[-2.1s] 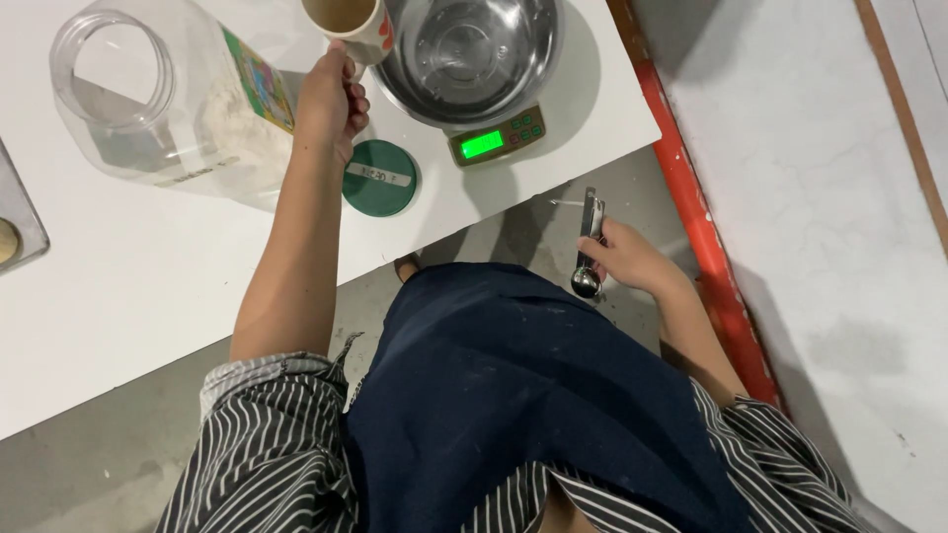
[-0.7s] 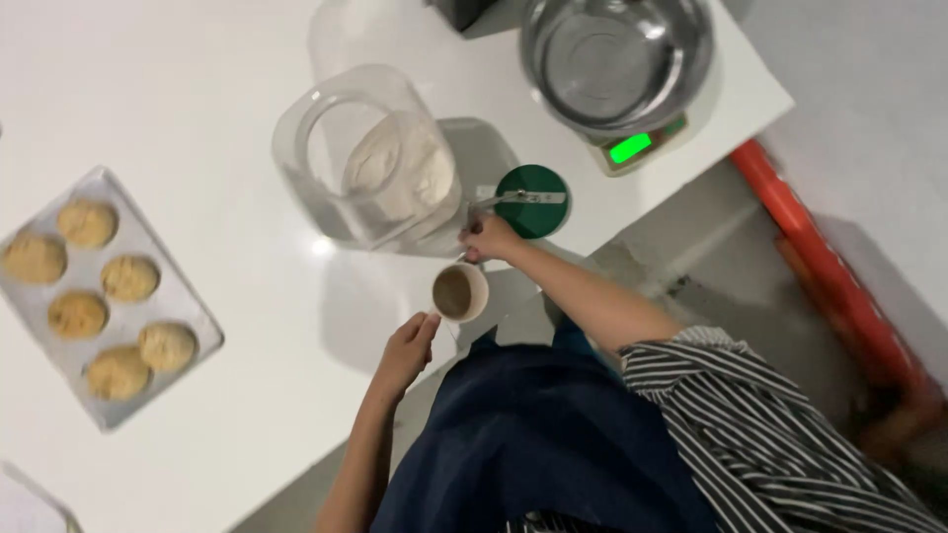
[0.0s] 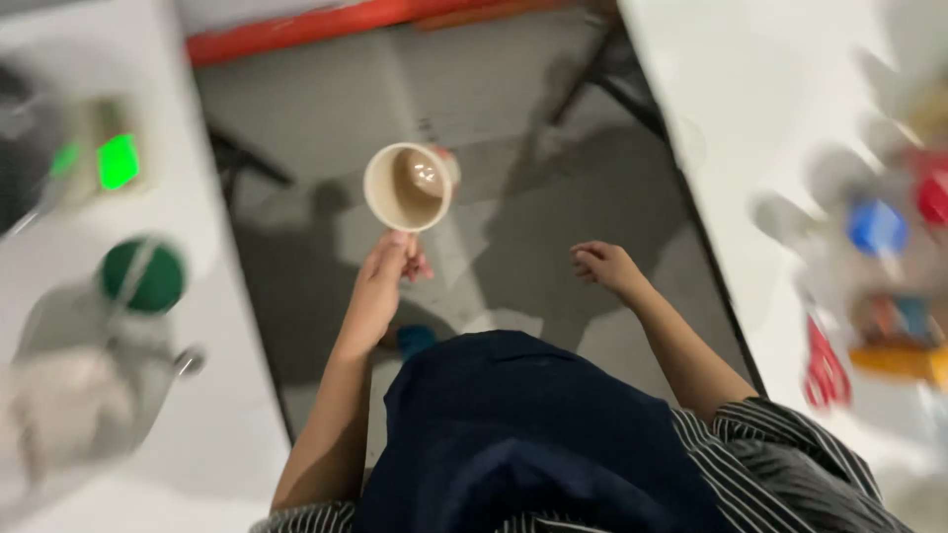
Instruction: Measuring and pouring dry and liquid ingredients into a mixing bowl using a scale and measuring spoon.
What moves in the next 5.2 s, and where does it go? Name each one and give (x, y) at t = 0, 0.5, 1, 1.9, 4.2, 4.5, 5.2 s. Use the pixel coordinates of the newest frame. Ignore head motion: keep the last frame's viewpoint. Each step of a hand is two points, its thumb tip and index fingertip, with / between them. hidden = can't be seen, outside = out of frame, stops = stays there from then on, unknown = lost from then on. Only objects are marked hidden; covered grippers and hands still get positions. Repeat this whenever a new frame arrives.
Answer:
cream mug with orange pattern: (410, 187) (708, 230) (825, 346) outside (743, 327) (582, 255) (163, 69)
left hand: (397, 234)/(412, 258) (661, 247)/(650, 275) (789, 355)/(770, 378) outside/(924, 417) (706, 353)/(701, 366) (564, 288)/(565, 313) (199, 87)/(200, 103)
right hand: (577, 247)/(570, 246) outside outside outside unknown

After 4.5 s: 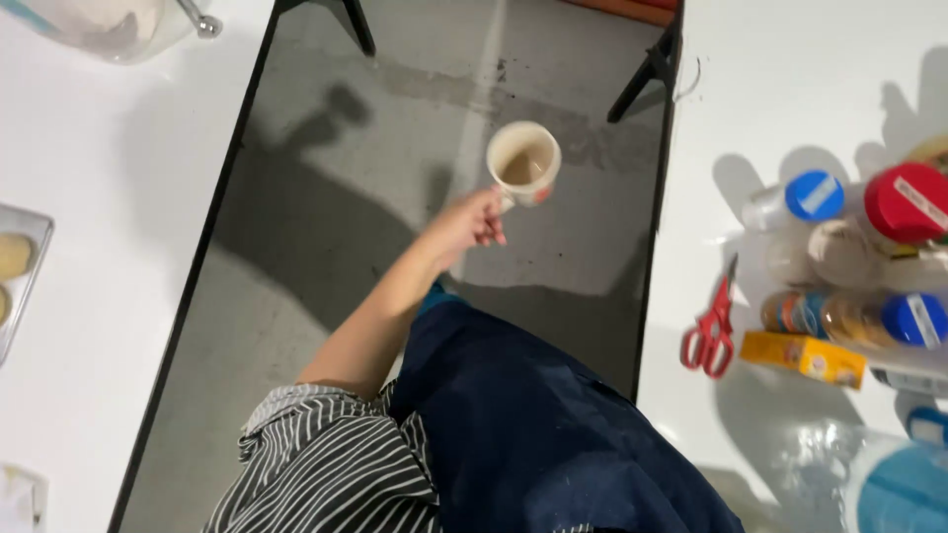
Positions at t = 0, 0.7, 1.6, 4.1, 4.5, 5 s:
cream mug with orange pattern: (524, 161) outside outside hidden hidden hidden
translucent bottle cap: hidden (483, 120) (475, 85) hidden hidden hidden
clear plastic container with gold foil packet: outside outside outside outside (774, 505) (759, 452)
blue-rimmed snap-lock lid: outside outside outside outside (910, 494) (821, 420)
left hand: (496, 189)/(488, 215) outside outside (655, 261)/(662, 258) (678, 271)/(683, 270) (547, 196)/(552, 193)

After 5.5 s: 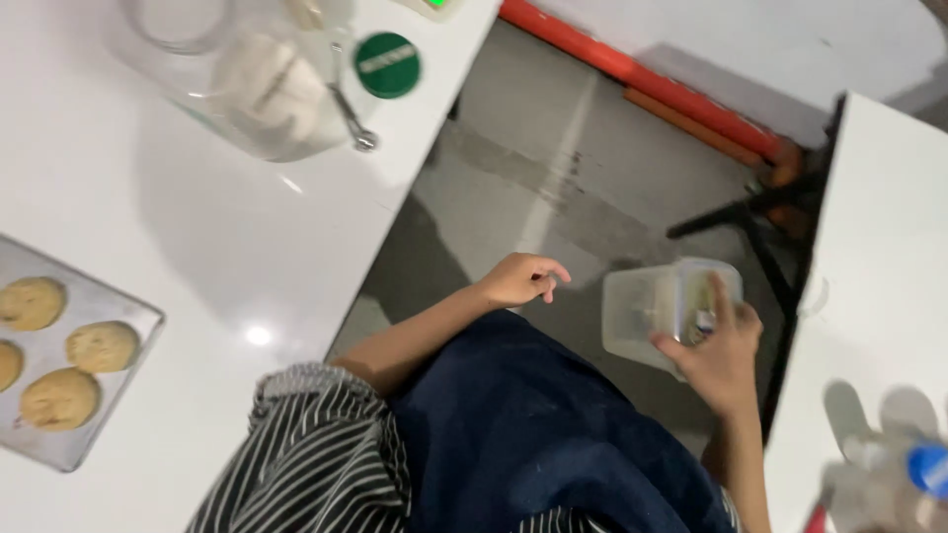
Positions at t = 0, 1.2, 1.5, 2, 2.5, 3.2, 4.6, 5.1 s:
metal measuring spoon set: (348, 111) (348, 111) (348, 111) (348, 111) (348, 111) (348, 111) (348, 111) (390, 69)
clear plastic container with gold foil packet: (661, 314) (412, 74) (413, 79) (433, 111) (442, 127) (443, 142) (408, 150) (388, 146)
blue-rimmed snap-lock lid: (707, 311) (409, 68) (410, 74) (433, 106) (439, 125) (442, 140) (405, 151) (386, 150)
left hand: (549, 286)/(564, 283) (383, 64)/(348, 56) (376, 54)/(342, 38) (395, 54)/(389, 55) (390, 59)/(400, 82) (405, 66)/(412, 94) (326, 127)/(336, 141) (307, 93)/(333, 117)
right hand: (655, 342)/(722, 282) (372, 38)/(368, 14) (370, 31)/(363, 21) (413, 32)/(425, 43) (429, 45)/(441, 67) (441, 64)/(451, 82) (407, 102)/(431, 116) (413, 60)/(378, 64)

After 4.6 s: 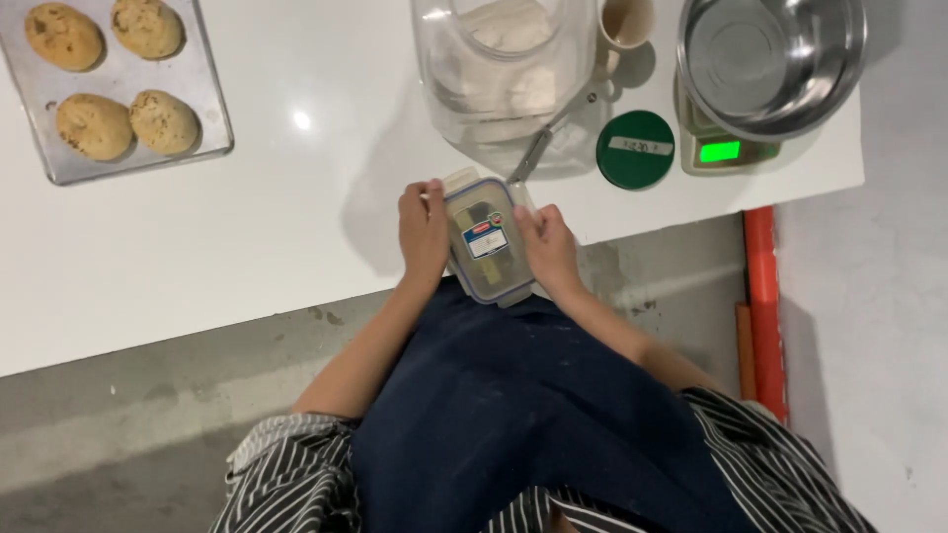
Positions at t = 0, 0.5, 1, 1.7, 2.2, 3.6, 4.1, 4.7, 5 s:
metal measuring spoon set: (538, 148) (553, 146) (567, 141) (545, 156) (558, 203) hidden (631, 183) (517, 246) (492, 257)
clear plastic container with gold foil packet: (490, 246) (478, 236) (482, 237) (484, 229) (484, 229) (527, 223) stops
blue-rimmed snap-lock lid: (487, 240) (476, 230) (480, 231) (470, 212) (299, 197) (360, 232) stops
left hand: (443, 181)/(440, 188) (455, 139)/(458, 166) (444, 189)/(443, 191) (452, 154)/(435, 181) (290, 173)/(310, 187) (513, 222)/(490, 191) (510, 224)/(490, 198) (514, 203)/(509, 185) (496, 204)/(502, 174)
right hand: (527, 208)/(534, 229) (564, 167)/(534, 142) (551, 162)/(551, 159) (576, 171)/(567, 162) (587, 204)/(584, 182) (595, 201)/(600, 194) (692, 170)/(693, 178) (618, 209)/(606, 198) (593, 211)/(576, 220)

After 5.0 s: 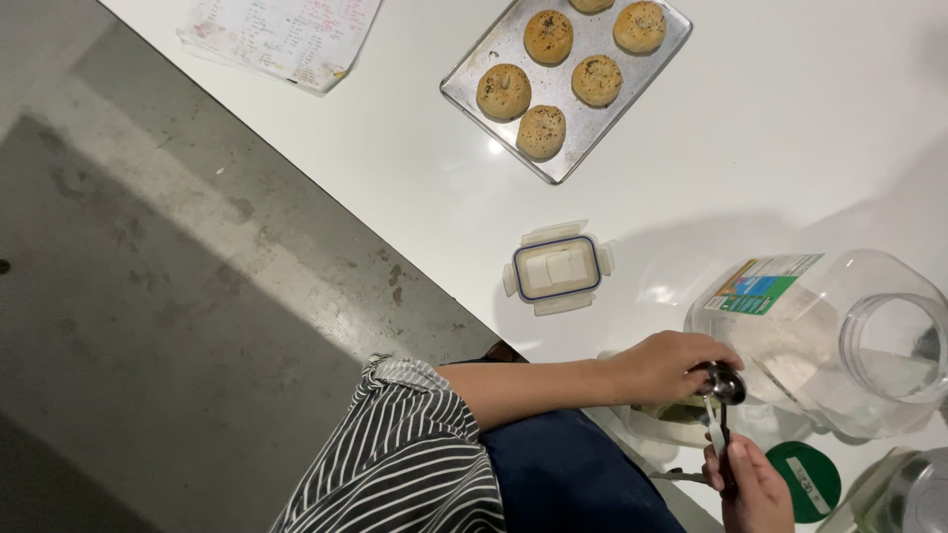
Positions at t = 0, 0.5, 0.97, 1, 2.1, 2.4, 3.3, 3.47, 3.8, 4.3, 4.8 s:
metal measuring spoon set: (720, 429) (726, 410) (722, 414) (727, 413) (733, 379) (683, 338) (501, 227) (493, 224) (486, 230) (490, 245) (527, 313)
handwritten recipe sheets: (281, 33) (281, 33) (281, 33) (281, 33) (281, 33) (281, 33) (318, 63) (316, 59) (319, 55) (294, 40) (297, 47)
left hand: (707, 378)/(738, 367) (716, 393)/(735, 346) (711, 360)/(721, 354) (710, 358)/(722, 350) (601, 336)/(590, 346) (541, 278)/(537, 281) (392, 154)/(386, 124) (398, 147)/(395, 105) (374, 142)/(364, 105) (379, 115)/(358, 83) (375, 106)/(314, 75)
right hand: (737, 445)/(712, 435) (728, 429)/(722, 419) (716, 456)/(711, 443) (721, 458)/(715, 445) (750, 408)/(734, 411) (694, 359)/(682, 366) (507, 236)/(502, 252) (499, 233)/(495, 248) (490, 239)/(487, 254) (496, 257)/(492, 270) (534, 329)/(528, 340)

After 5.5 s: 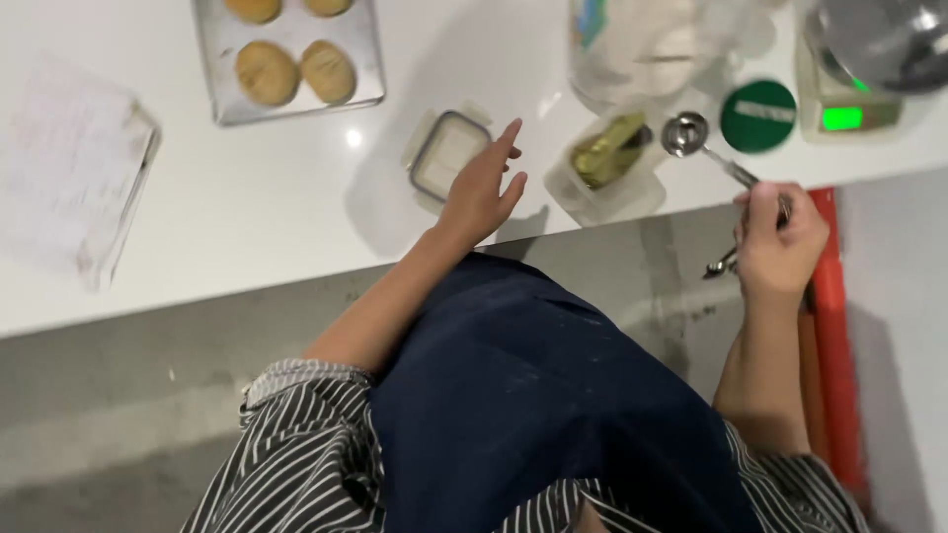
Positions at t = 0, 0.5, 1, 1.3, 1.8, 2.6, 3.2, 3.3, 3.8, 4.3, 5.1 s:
metal measuring spoon set: (736, 176) (695, 185) (693, 203) (683, 187) (683, 193) (684, 208) (689, 196) (690, 195) (685, 191) (693, 194) (826, 191)
clear plastic container with gold foil packet: (607, 163) (639, 175) (639, 179) (638, 176) (640, 174) (639, 172) (631, 180) (630, 181) (628, 185) (633, 187) (621, 205)
left hand: (523, 179)/(516, 122) (624, 178)/(619, 159) (622, 170)/(619, 159) (620, 171)/(616, 159) (619, 171)/(616, 158) (621, 175)/(620, 163) (620, 182)/(623, 167) (615, 184)/(616, 171) (613, 188)/(614, 176) (616, 191)/(617, 177) (609, 207)/(608, 197)
right hand: (759, 183)/(741, 202) (706, 175)/(698, 193) (641, 182)/(642, 185) (669, 173)/(663, 185) (687, 188)/(674, 207) (696, 210)/(681, 223) (697, 190)/(685, 214) (699, 191)/(686, 213) (692, 184)/(683, 210) (702, 189)/(692, 212) (854, 191)/(837, 200)

